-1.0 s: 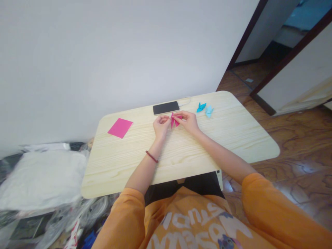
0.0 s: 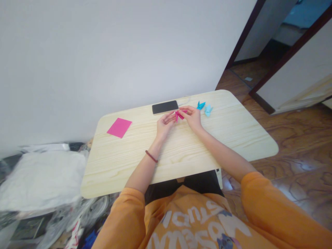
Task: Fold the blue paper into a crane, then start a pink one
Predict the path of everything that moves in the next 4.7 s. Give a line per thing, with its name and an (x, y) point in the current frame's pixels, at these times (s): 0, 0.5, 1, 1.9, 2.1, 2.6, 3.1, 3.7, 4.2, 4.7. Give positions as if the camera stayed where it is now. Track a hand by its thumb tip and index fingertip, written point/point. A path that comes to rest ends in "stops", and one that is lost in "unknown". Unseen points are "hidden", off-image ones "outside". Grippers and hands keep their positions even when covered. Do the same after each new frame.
left hand: (177, 121)/(174, 112) (173, 116)/(172, 112) (174, 117)/(171, 114) (172, 117)/(170, 113) (173, 118)/(172, 114) (175, 119)/(175, 115) (173, 115)/(171, 114) (175, 116)/(174, 115) stops
right hand: (177, 111)/(178, 109) (175, 113)/(173, 111) (174, 116)/(171, 110) (176, 115)/(176, 111) (177, 114)/(177, 108) (177, 114)/(179, 107) (175, 114)/(176, 109) (174, 116)/(175, 113) (175, 114)/(177, 113) (175, 116)/(176, 115)

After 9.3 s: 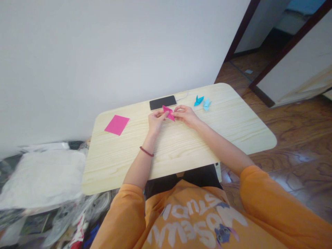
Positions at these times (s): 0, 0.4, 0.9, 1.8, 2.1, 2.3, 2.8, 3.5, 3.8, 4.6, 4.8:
partly folded pink origami paper: (169, 113) (169, 113) (168, 113) (165, 111) (170, 113) (172, 116) (173, 118) (176, 122) (174, 120) (171, 116) (171, 116)
left hand: (170, 112)/(168, 111) (170, 112)/(168, 112) (169, 111)/(167, 111) (164, 109)/(162, 111) (170, 112)/(167, 112) (173, 114)/(170, 113) (174, 117)/(171, 115) (178, 122)/(175, 120) (176, 119)/(174, 118) (173, 114)/(170, 116) (172, 114)/(170, 114)

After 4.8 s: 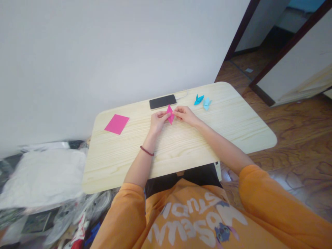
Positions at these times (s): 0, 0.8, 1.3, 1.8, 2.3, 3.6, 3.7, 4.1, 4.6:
left hand: (172, 113)/(170, 113) (172, 113)/(167, 106) (169, 111)/(164, 108) (168, 110)/(163, 109) (166, 108)/(165, 110) (172, 112)/(168, 113) (173, 113)/(169, 113) (174, 113)/(170, 114) (173, 112)/(172, 112)

